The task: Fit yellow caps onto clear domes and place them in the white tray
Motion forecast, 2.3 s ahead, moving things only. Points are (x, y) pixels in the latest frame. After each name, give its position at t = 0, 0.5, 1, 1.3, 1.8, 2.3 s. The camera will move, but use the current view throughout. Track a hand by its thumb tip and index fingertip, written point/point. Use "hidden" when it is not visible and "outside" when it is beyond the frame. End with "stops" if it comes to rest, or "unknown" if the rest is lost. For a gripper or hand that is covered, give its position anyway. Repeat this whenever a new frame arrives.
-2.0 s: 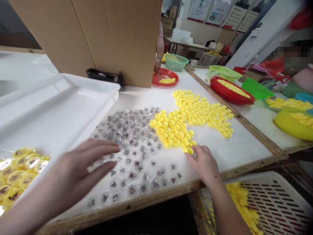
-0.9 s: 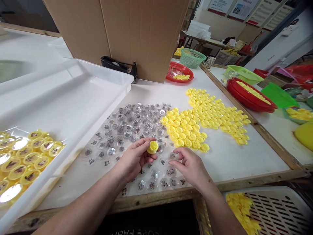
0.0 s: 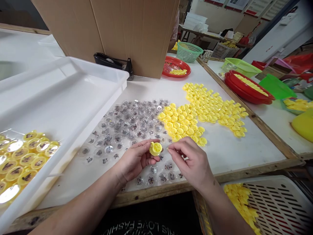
clear printed dome: hidden (189, 156) (181, 153) (163, 152) stops
left hand: (152, 144)/(159, 141) (155, 145)/(160, 142) (155, 145)/(160, 143) (160, 150)/(162, 147) (161, 152)/(161, 146) (164, 157)/(158, 150)
right hand: (173, 151)/(169, 152) (188, 155)/(186, 153) (183, 152)/(179, 150) (169, 154)/(162, 149) (166, 152)/(163, 149) (166, 157)/(161, 150)

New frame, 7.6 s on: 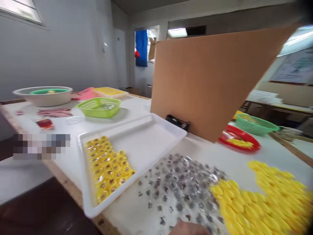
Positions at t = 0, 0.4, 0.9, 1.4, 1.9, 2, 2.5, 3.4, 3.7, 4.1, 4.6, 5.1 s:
yellow plastic cap: hidden (126, 136) (115, 146) hidden hidden hidden hidden hidden hidden hidden hidden hidden
clear printed dome: hidden (126, 135) (115, 145) hidden hidden hidden hidden hidden hidden hidden hidden hidden
yellow plastic cap: hidden hidden hidden hidden outside outside outside outside outside (199, 213) (202, 218) (207, 224)
clear printed dome: hidden hidden hidden hidden hidden hidden hidden hidden hidden outside outside (211, 226)

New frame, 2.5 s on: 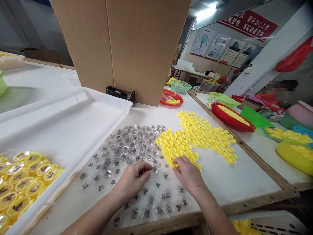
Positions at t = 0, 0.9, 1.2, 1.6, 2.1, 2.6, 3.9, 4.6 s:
yellow plastic cap: (176, 165) (171, 177) (152, 175) (145, 165) (148, 166) (150, 169) (150, 170) (146, 170)
clear printed dome: hidden hidden hidden (165, 173) (167, 170) (154, 168) (154, 170) (148, 169)
right hand: (178, 168)/(175, 165) (179, 187)/(174, 174) (161, 181)/(161, 169) (172, 176)/(164, 171) (169, 171)/(169, 172) (156, 168)/(156, 162) (154, 175)/(152, 167) (155, 174)/(150, 169)

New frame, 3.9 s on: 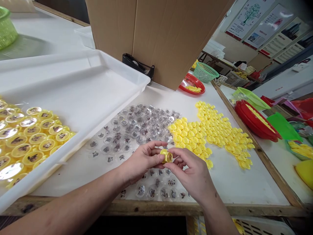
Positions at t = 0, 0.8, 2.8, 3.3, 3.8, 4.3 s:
clear printed dome: (169, 157) (162, 154) hidden hidden hidden hidden
yellow plastic cap: hidden hidden hidden (182, 145) (166, 164) (158, 149)
right hand: (168, 162)/(167, 154) (169, 161)/(164, 155) (192, 155)/(191, 151) (184, 148)/(185, 148) (173, 168)/(172, 158) (176, 157)/(173, 156)

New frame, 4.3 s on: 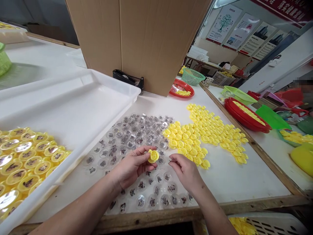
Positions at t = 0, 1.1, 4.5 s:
yellow plastic cap: (153, 156) (159, 163) hidden
clear printed dome: (171, 161) (162, 162) hidden
left hand: (152, 154)/(155, 149) (162, 166)/(160, 157) (142, 172)/(145, 160)
right hand: (172, 162)/(169, 161) (164, 168)/(160, 159) (192, 162)/(192, 156)

